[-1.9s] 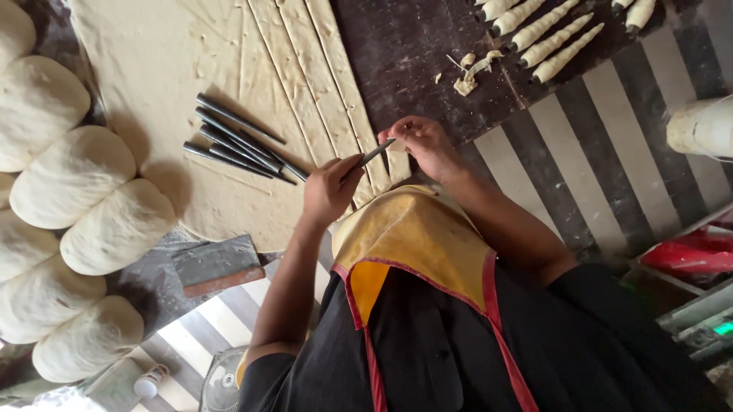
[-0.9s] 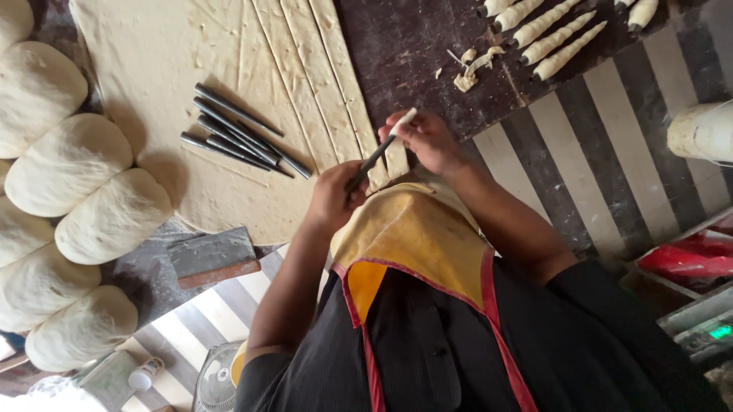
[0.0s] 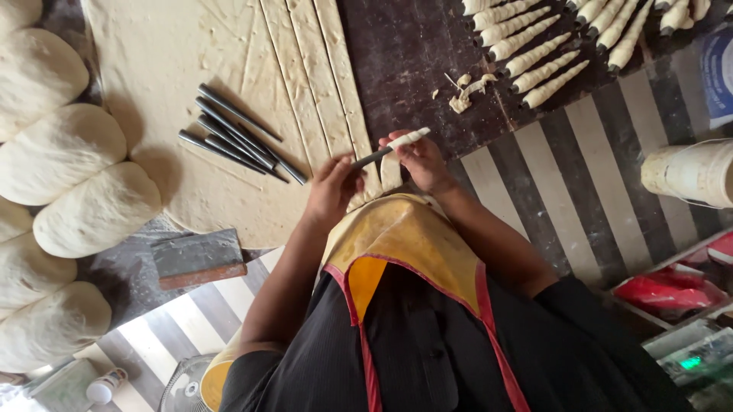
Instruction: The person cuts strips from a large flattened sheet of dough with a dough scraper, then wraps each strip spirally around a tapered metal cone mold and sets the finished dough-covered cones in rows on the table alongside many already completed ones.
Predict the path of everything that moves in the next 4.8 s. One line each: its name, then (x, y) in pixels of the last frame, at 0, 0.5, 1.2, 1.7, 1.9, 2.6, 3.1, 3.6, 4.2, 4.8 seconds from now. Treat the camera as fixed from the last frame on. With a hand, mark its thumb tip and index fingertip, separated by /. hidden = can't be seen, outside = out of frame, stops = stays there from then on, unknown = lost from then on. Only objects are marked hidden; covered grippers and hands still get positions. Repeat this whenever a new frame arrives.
tapered metal cone mold: (386, 150) (389, 152) (392, 153) (397, 155) (401, 153) (401, 146) (401, 143) (399, 134) (363, 114) (340, 128)
short dough strip: (394, 154) (396, 154) (399, 153) (402, 153) (404, 152) (403, 145) (403, 141) (399, 134) (363, 114) (340, 128)
long dough strip: (346, 86) (346, 86) (346, 86) (346, 86) (346, 86) (346, 86) (346, 86) (346, 86) (346, 86) outside
left hand: (347, 162)/(353, 156) (350, 163)/(355, 161) (353, 163)/(358, 162) (357, 164)/(360, 161) (360, 165)/(362, 164) (364, 165)/(363, 164) (364, 162)/(364, 164) (371, 164)/(366, 161) (352, 148)/(339, 128) (335, 152)/(324, 145)
right hand: (397, 147)/(392, 136) (396, 151)/(389, 142) (389, 159)/(383, 147) (387, 164)/(381, 150) (386, 164)/(381, 151) (384, 162)/(378, 151) (383, 161)/(378, 149) (382, 160)/(378, 145) (381, 100)/(373, 83) outside

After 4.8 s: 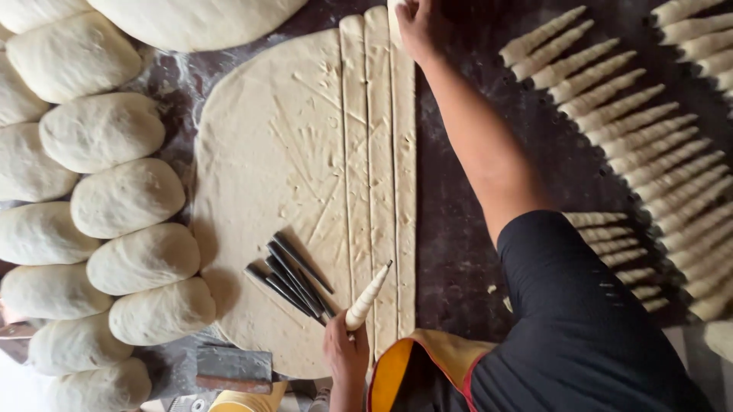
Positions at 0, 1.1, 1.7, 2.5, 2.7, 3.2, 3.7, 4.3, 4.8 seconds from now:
tapered metal cone mold: (366, 299) (400, 301) (396, 312) (407, 318) (417, 314) (418, 318) (414, 321) stops
short dough strip: (366, 299) (401, 300) (399, 311) (409, 317) (421, 312) (423, 314) (419, 317) (421, 318) (426, 320)
long dough strip: (404, 160) (408, 270) (407, 260) (414, 265) (415, 265) (412, 278) (410, 277) (412, 274) (408, 283)
left hand: (358, 319)/(349, 312) (391, 338)/(388, 327) (381, 353)/(374, 345) (392, 358)/(379, 327) (383, 352)/(374, 322) (371, 342)/(374, 341) (381, 365)/(378, 361) (379, 363)/(370, 361) (376, 356)/(368, 351)
right hand: (403, 16)/(413, 7) (402, 335)/(402, 326) (395, 331)/(392, 321) (401, 347)/(393, 345) (404, 343)/(400, 342) (397, 343)/(391, 334) (394, 347)/(391, 338) (394, 340)/(390, 331) (390, 357)/(384, 336)

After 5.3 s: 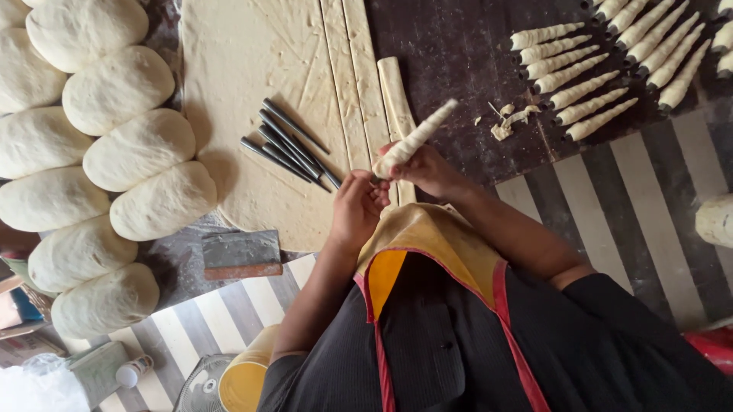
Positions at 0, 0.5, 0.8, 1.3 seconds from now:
tapered metal cone mold: (413, 140) (398, 126) (398, 128) (408, 159)
short dough strip: (420, 134) (402, 119) (402, 120) (410, 158)
long dough strip: (397, 112) (392, 103) (387, 108) (375, 127)
left hand: (367, 176)/(370, 176) (376, 175)/(370, 175) (374, 176)/(369, 171) (386, 165)/(377, 154)
right hand: (392, 171)/(380, 153) (389, 170)/(384, 166) (390, 176)/(382, 169) (385, 189)/(386, 188)

